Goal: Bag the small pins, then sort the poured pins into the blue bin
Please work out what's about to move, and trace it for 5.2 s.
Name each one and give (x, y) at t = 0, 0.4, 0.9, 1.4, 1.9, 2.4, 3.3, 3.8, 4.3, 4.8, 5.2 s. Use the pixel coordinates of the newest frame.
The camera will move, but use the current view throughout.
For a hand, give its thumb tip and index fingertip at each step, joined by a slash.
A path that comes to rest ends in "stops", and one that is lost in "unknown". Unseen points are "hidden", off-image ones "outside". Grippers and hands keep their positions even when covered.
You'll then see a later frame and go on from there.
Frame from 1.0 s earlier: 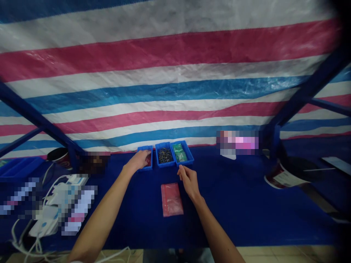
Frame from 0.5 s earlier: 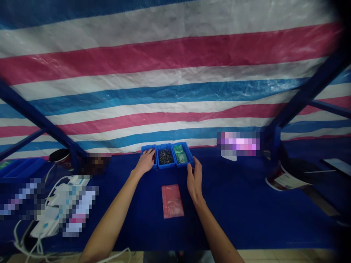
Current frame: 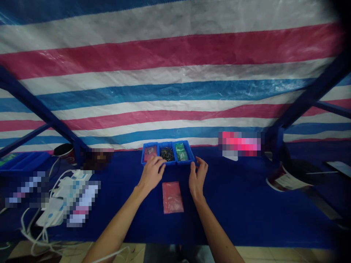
pink plastic bag: (173, 197) (173, 198) (173, 200) (172, 199) (172, 201) (170, 195) (167, 168) (164, 171) (163, 170) (165, 170) (167, 171)
left hand: (163, 165)/(166, 161) (171, 193)/(170, 187) (167, 191)/(167, 192) (171, 195)/(170, 185) (172, 192)/(169, 190) (169, 183)/(167, 184) (165, 173)/(164, 178) (166, 175)/(166, 183) (165, 174)/(163, 186) (165, 174)/(165, 184) (165, 174)/(165, 183)
right hand: (194, 164)/(196, 158) (193, 164)/(189, 164) (192, 164)/(187, 165) (191, 165)/(186, 166) (185, 166)/(182, 171) (179, 169)/(177, 176) (171, 174)/(169, 179) (168, 176)/(166, 181) (168, 176)/(165, 180) stops

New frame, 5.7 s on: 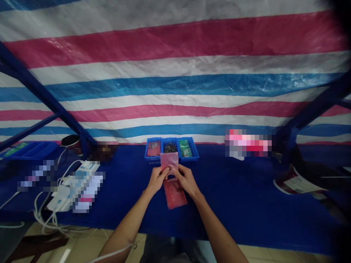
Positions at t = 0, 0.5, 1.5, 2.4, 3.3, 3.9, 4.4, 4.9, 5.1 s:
pink plastic bag: (169, 163) (170, 164) (172, 161) (153, 146) (154, 146) (156, 148) (157, 149) (154, 149) (154, 149)
pink plastic bag: (175, 194) (175, 194) (175, 194) (175, 194) (175, 194) (176, 192) (177, 188) (173, 179) (172, 174)
left hand: (169, 169)/(168, 178) (170, 169)/(169, 177) (170, 169)/(171, 167) (153, 151)/(148, 144) (157, 152)/(161, 148) (154, 152)/(160, 145) (155, 152)/(161, 144) (164, 167)/(166, 166) (170, 164)/(169, 165)
right hand: (174, 168)/(171, 171) (173, 169)/(170, 171) (175, 167)/(173, 174) (176, 167)/(174, 171) (174, 182)/(175, 174) (177, 189)/(178, 182) (181, 187)/(187, 184) (181, 175)/(185, 170) (177, 173)/(176, 157)

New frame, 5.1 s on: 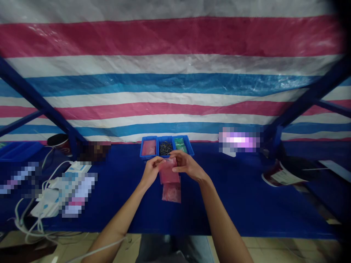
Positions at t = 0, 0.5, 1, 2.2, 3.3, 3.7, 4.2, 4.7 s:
left hand: (167, 162)/(165, 164) (167, 164)/(168, 166) (165, 163)/(168, 169) (167, 164)/(169, 168) (167, 165)/(168, 169) (167, 165)/(167, 170) stops
right hand: (173, 171)/(172, 156) (172, 165)/(174, 167) (172, 165)/(171, 168) (169, 167)/(168, 168) (171, 166)/(172, 172) (172, 164)/(175, 173) (170, 167)/(168, 170) (168, 169)/(168, 172)

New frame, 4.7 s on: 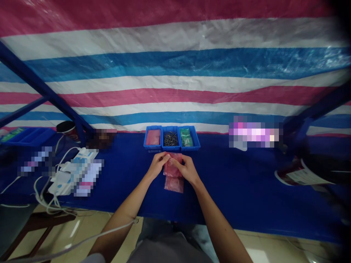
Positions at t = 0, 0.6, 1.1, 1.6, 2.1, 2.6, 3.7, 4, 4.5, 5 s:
pink plastic bag: (173, 164) (172, 165) (172, 165) (174, 162) (172, 161) (153, 135) (155, 139) (152, 138) stops
pink plastic bag: (174, 183) (174, 183) (174, 183) (174, 183) (174, 183) (174, 183) (174, 183) (174, 180) (171, 181) (171, 157)
left hand: (170, 155)/(169, 162) (168, 154)/(169, 161) (168, 154)/(168, 161) (172, 157)/(172, 159) (170, 156)/(170, 158) (151, 130)/(148, 122) (156, 139)/(160, 133) (155, 141)/(160, 132) (159, 137)/(160, 128) (168, 155)/(167, 156)
right hand: (171, 160)/(171, 163) (172, 158)/(171, 163) (175, 156)/(174, 164) (175, 157)/(173, 161) (175, 156)/(174, 161) (179, 152)/(178, 161) (178, 173)/(180, 165) (176, 179)/(179, 168) (178, 177)/(179, 172) (173, 157)/(178, 156)

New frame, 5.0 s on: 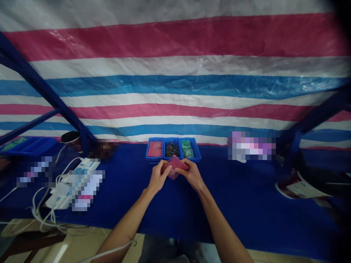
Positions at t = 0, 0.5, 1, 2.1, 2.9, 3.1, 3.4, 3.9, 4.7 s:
left hand: (170, 166)/(170, 167) (172, 168)/(173, 170) (172, 170)/(170, 178) (172, 169)/(171, 177) (173, 171)/(175, 171) (173, 171)/(176, 169) (175, 174)/(176, 176) (174, 172)/(172, 178) (175, 171)/(172, 179)
right hand: (176, 167)/(180, 167) (174, 170)/(174, 173) (172, 175)/(172, 177) (172, 174)/(176, 184) (176, 170)/(174, 173) (174, 171)/(173, 170) (175, 174)/(174, 174) (173, 174)/(172, 176) (176, 170)/(176, 179)

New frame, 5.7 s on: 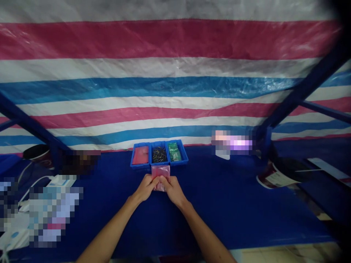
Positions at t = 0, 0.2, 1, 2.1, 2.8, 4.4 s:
pink plastic bag: (161, 178) (160, 178) (161, 177) (141, 154) (141, 152) (139, 155)
left hand: (160, 176)/(158, 187) (159, 176)/(157, 186) (158, 174)/(157, 182) (139, 152)/(134, 144) (157, 160)/(150, 153) (154, 167)/(147, 177)
right hand: (161, 176)/(164, 188) (159, 178)/(164, 188) (161, 175)/(163, 183) (166, 172)/(166, 181) (161, 176)/(164, 186) (160, 154)/(158, 153)

